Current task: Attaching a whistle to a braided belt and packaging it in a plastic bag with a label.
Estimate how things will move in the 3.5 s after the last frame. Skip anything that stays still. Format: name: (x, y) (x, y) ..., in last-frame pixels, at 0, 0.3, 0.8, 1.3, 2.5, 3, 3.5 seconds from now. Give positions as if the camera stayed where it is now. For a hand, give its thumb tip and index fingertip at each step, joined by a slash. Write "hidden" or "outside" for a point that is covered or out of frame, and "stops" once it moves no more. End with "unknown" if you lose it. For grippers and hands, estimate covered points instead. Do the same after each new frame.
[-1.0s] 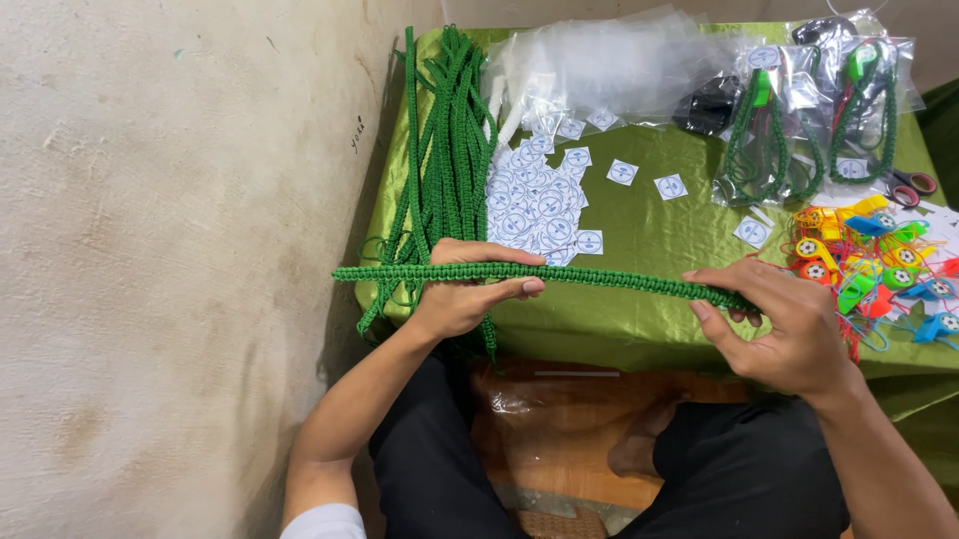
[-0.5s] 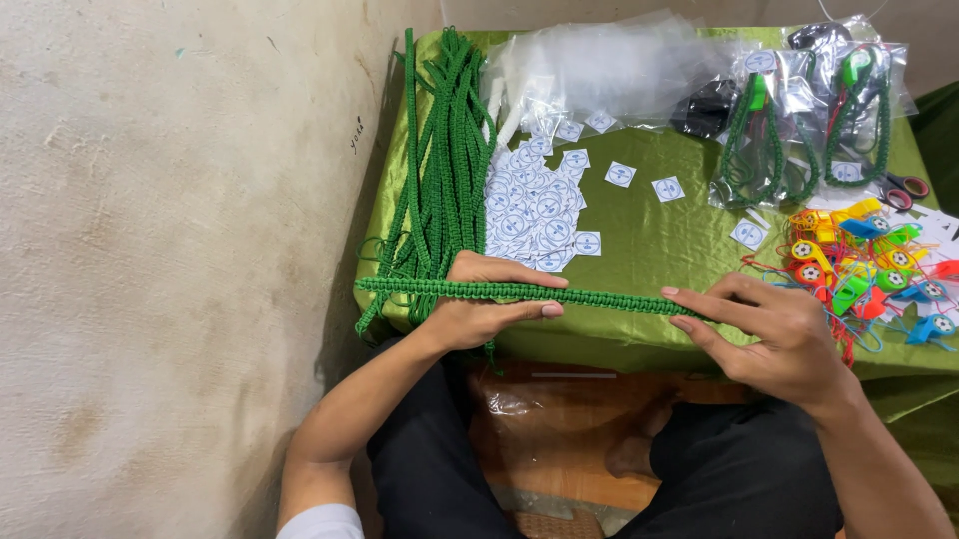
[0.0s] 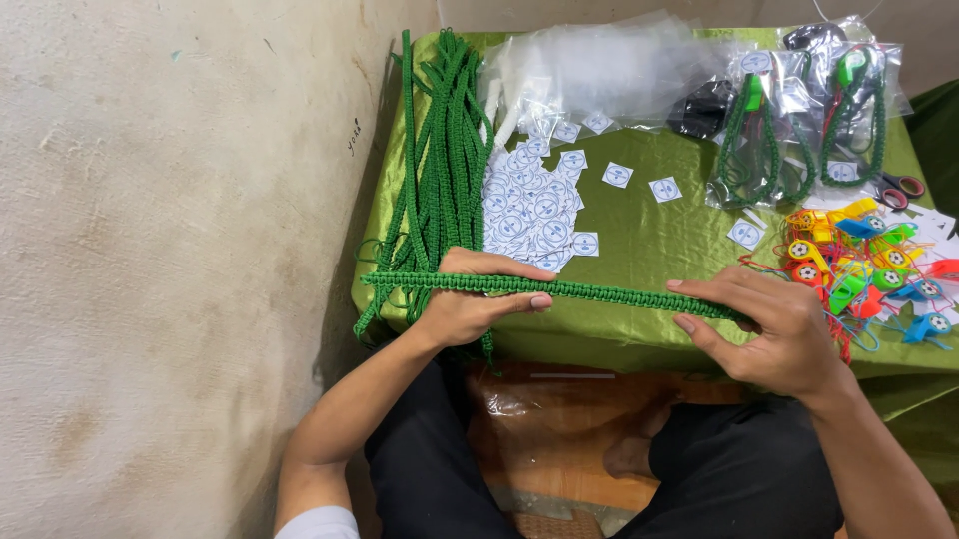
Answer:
green braided belt: (566, 289) (565, 303) (567, 302) (574, 297) (586, 287) (591, 286) (558, 296)
left hand: (544, 304)/(551, 279) (550, 316)/(558, 293) (546, 317)/(553, 290) (536, 311)/(543, 283) (503, 295)/(508, 266) (487, 280)/(488, 252) (405, 206)/(453, 217)
right hand: (687, 321)/(675, 290) (675, 333)/(652, 301) (691, 328)/(668, 298) (703, 326)/(682, 293) (720, 325)/(705, 290) (729, 333)/(714, 296) (664, 373)/(637, 337)

